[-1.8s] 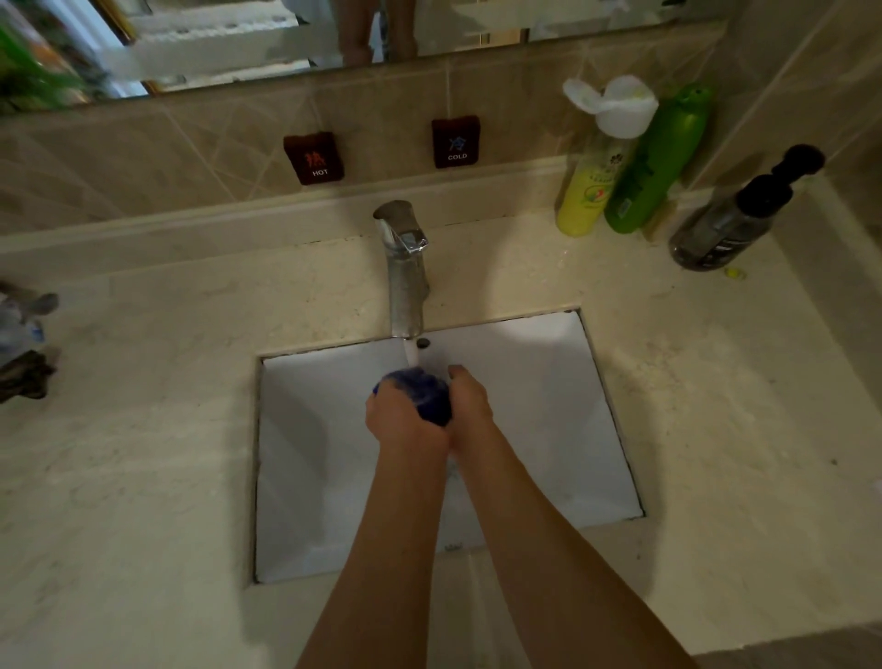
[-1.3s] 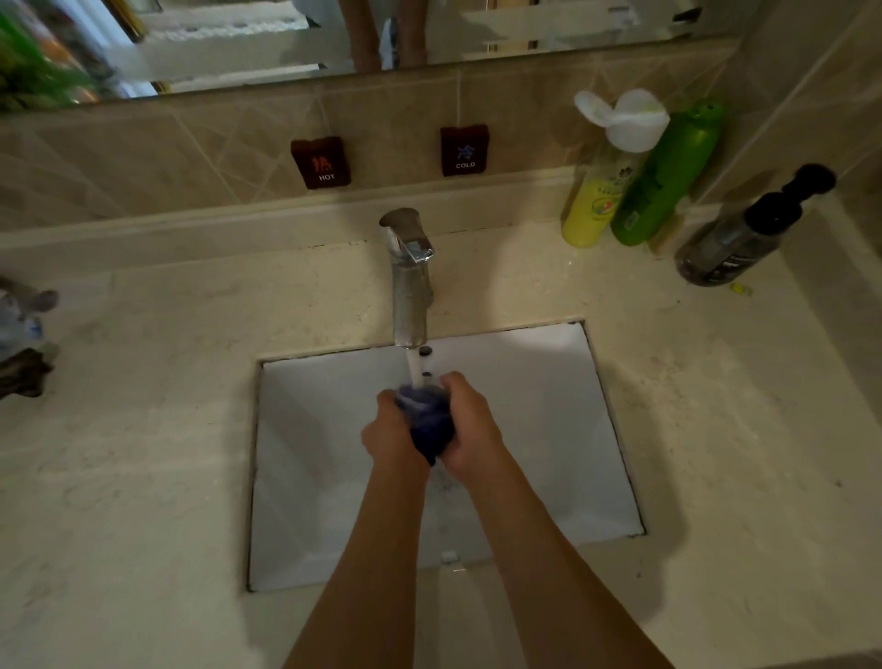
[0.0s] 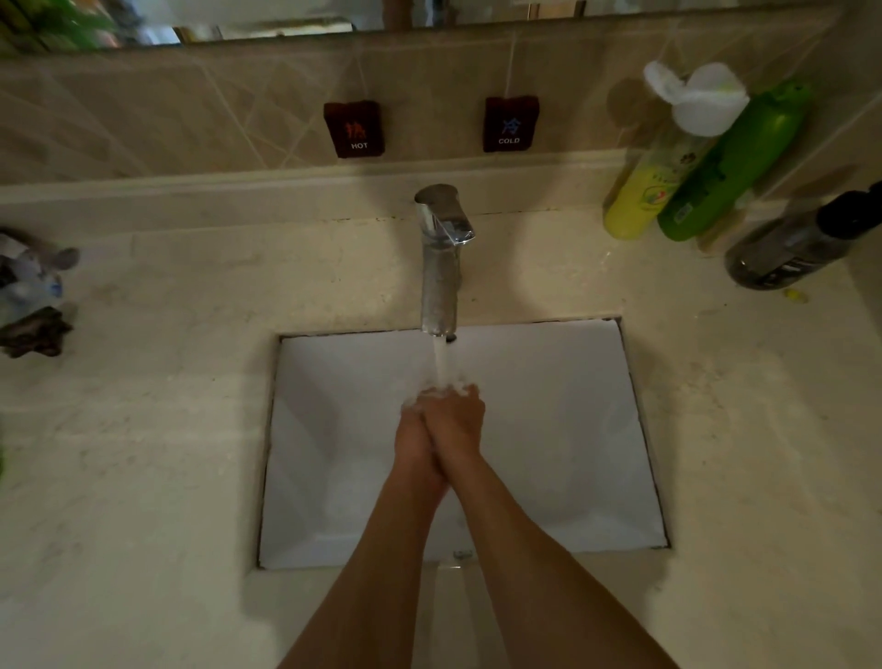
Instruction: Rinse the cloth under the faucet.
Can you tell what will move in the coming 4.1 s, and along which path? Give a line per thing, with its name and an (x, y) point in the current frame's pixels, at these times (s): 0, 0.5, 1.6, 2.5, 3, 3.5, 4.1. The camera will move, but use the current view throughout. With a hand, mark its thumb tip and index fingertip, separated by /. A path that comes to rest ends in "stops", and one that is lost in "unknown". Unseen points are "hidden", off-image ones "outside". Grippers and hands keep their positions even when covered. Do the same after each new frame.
blue cloth: (442, 413) (435, 417) (453, 411) (435, 426) (455, 414) (412, 406) (468, 416)
left hand: (428, 396)/(457, 393) (415, 400)/(419, 391) (442, 385)/(462, 395) (425, 405)/(427, 397) (469, 390)/(478, 394) (435, 402)/(441, 404) (448, 393)/(461, 394)
right hand: (427, 393)/(434, 390) (447, 365)/(436, 389) (435, 393)/(427, 398) (431, 404)/(430, 403) (468, 374)/(478, 361) (443, 429)/(427, 416) (454, 424)/(467, 404)

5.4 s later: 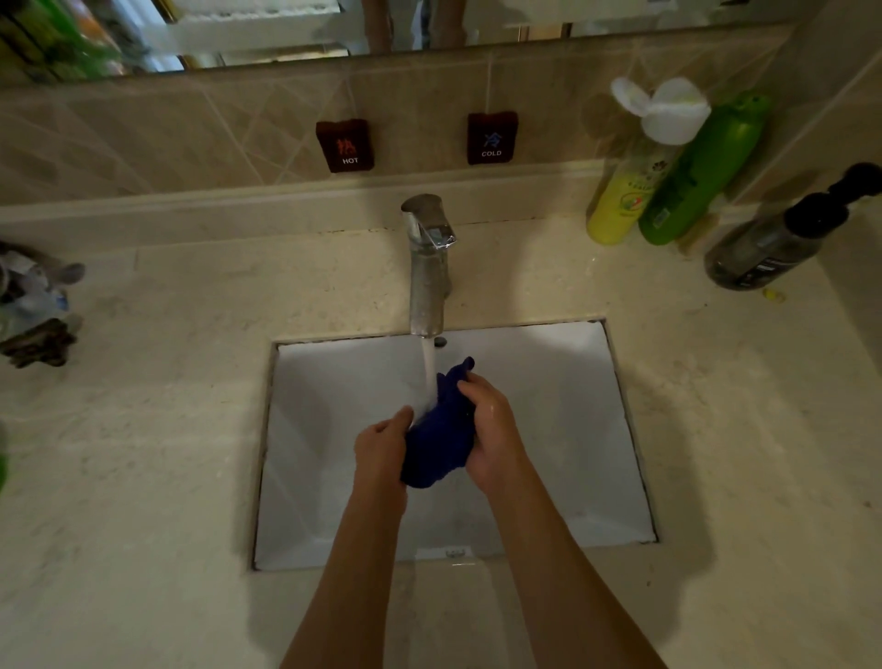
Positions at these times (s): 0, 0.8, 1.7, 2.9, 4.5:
blue cloth: (440, 435) (402, 405) (444, 396) (438, 383) (434, 414)
left hand: (411, 413)/(416, 422) (349, 346)/(348, 329) (427, 399)/(444, 396) (419, 363)/(421, 368) (418, 380)/(426, 386)
right hand: (453, 383)/(439, 383) (474, 406)/(463, 403) (449, 373)/(452, 341) (453, 378)/(458, 364) (436, 376)/(430, 394)

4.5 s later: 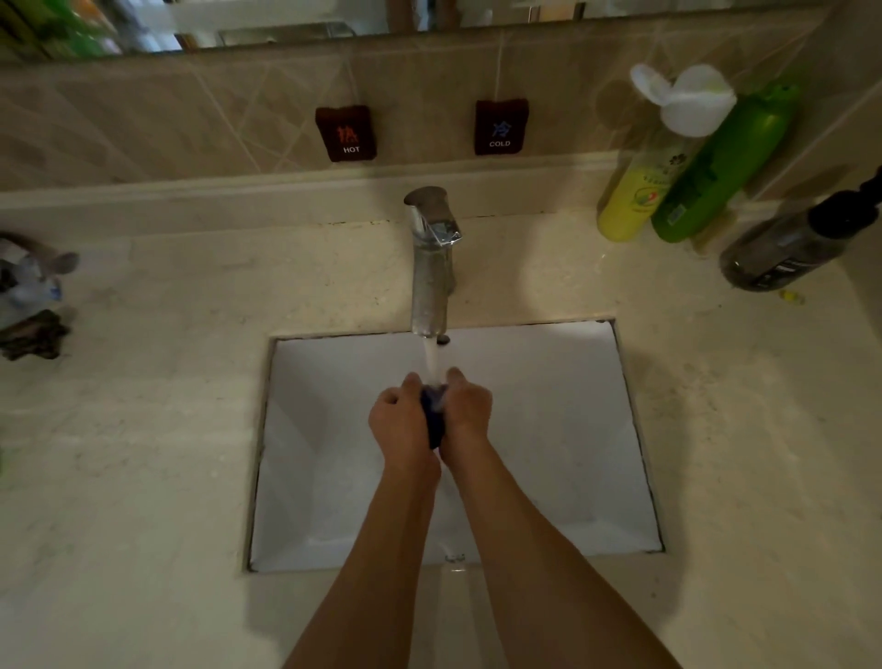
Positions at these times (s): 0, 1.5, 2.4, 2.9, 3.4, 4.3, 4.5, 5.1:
blue cloth: (434, 415) (423, 445) (435, 407) (450, 400) (444, 393) (453, 419) (460, 417) (451, 437)
chrome faucet handle: (437, 217) (437, 217) (437, 217) (434, 216) (440, 234) stops
left hand: (418, 380)/(426, 386) (414, 392)/(422, 401) (406, 375)/(450, 381) (435, 362)/(449, 379) (418, 361)/(446, 362) (396, 397)/(454, 389) (403, 398)/(417, 407) (490, 465)/(492, 449)
right hand: (436, 375)/(430, 393) (418, 382)/(412, 390) (451, 385)/(442, 392) (465, 213)/(446, 268) (496, 307)/(489, 330) (425, 378)/(430, 355) (455, 382)/(442, 362) (424, 423)/(441, 428)

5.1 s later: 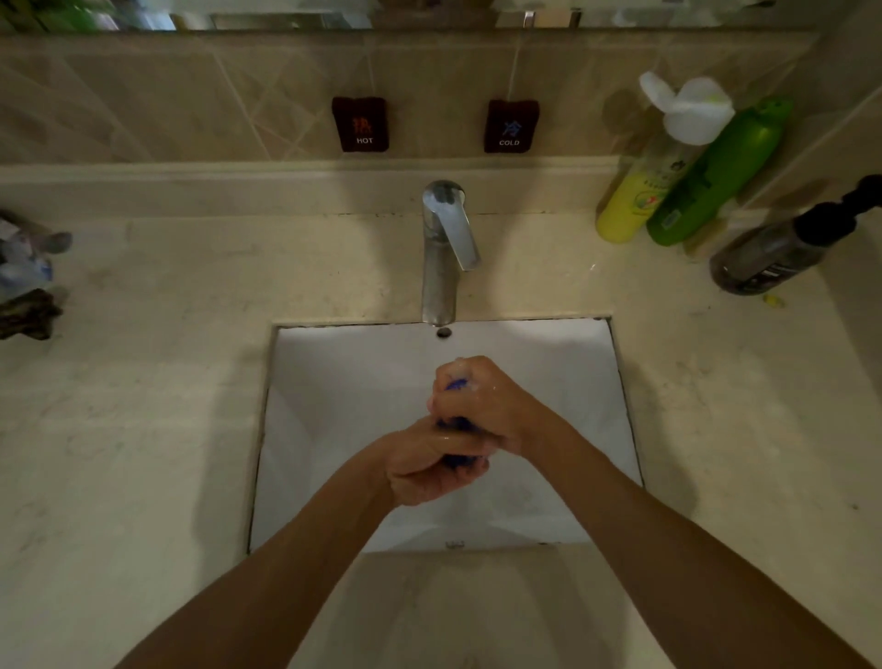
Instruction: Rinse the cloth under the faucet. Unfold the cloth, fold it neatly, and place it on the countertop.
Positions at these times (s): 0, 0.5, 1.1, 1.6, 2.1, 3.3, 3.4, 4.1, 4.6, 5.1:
blue cloth: (459, 423) (458, 453) (450, 429) (355, 458) outside outside outside (137, 466) (93, 493) (144, 478)
left hand: (497, 451)/(499, 436) (465, 453)/(464, 462) (476, 452)/(452, 422) (326, 456)/(356, 439) outside outside outside outside outside (37, 372)/(49, 361)
right hand: (433, 410)/(450, 415) (445, 419)/(464, 413) (423, 383)/(432, 391) (397, 434)/(388, 448) outside (97, 311)/(83, 312) (74, 286)/(44, 285) (261, 585)/(256, 583) (263, 453)/(240, 452) (228, 366)/(244, 364)

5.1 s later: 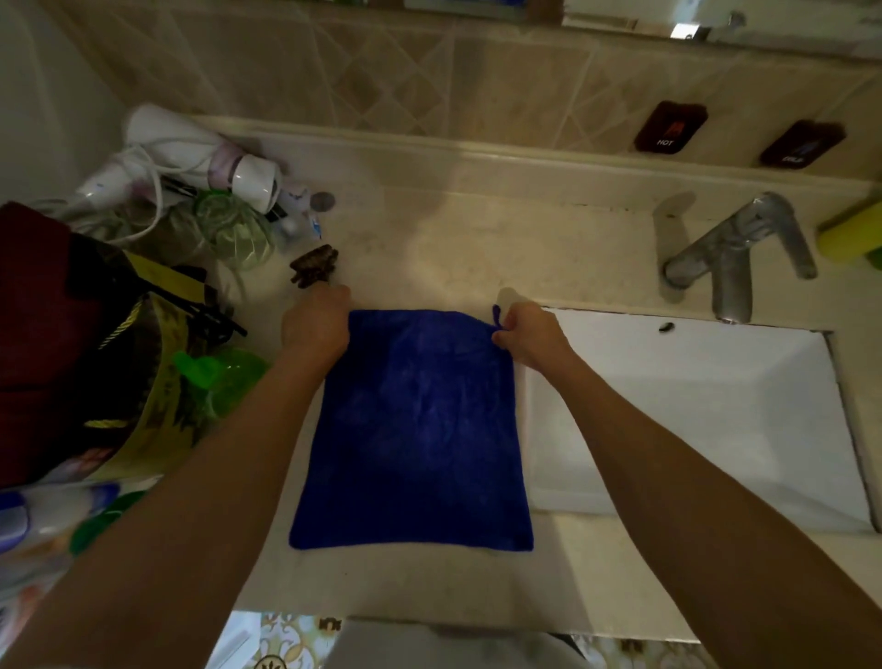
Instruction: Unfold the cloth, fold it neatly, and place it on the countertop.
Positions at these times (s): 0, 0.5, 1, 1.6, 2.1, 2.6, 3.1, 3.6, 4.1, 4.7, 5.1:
blue cloth: (418, 425) (421, 419) (418, 434) (417, 477) (417, 482) (419, 474) (410, 476) (438, 482) (474, 495) (438, 489) (420, 485)
left hand: (334, 319)/(339, 311) (317, 310)/(328, 319) (307, 350)/(318, 344) (283, 546)/(294, 538) (306, 447)/(309, 430) (308, 416)/(311, 418) (454, 437)/(468, 429) (507, 414)/(518, 416) (540, 424)/(552, 431) (400, 425)/(414, 427) (348, 415)/(371, 411)
right hand: (499, 334)/(508, 334) (510, 326)/(506, 313) (541, 357)/(534, 359) (528, 534)/(520, 537) (548, 452)/(537, 435) (526, 423)/(526, 423) (515, 508)/(532, 505) (512, 508)/(532, 534) (571, 550)/(585, 567) (417, 555)/(427, 552) (368, 546)/(372, 549)

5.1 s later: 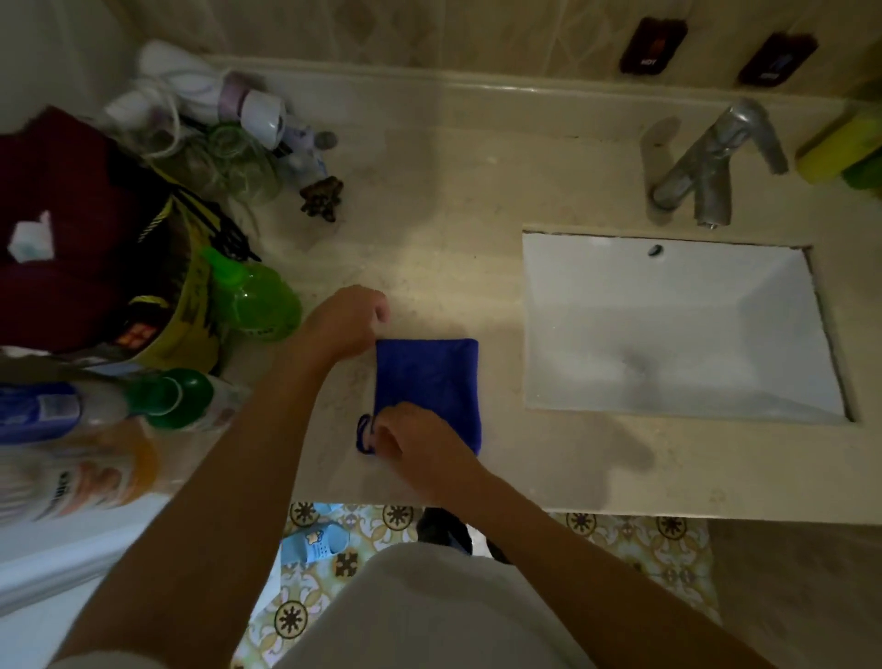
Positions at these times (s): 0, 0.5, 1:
blue cloth: (427, 388) (429, 397) (398, 336)
left hand: (358, 329)/(378, 326) (451, 412)/(441, 366) (424, 345)/(414, 306)
right hand: (383, 434)/(386, 439) (470, 418)/(470, 378) (439, 353)/(444, 322)

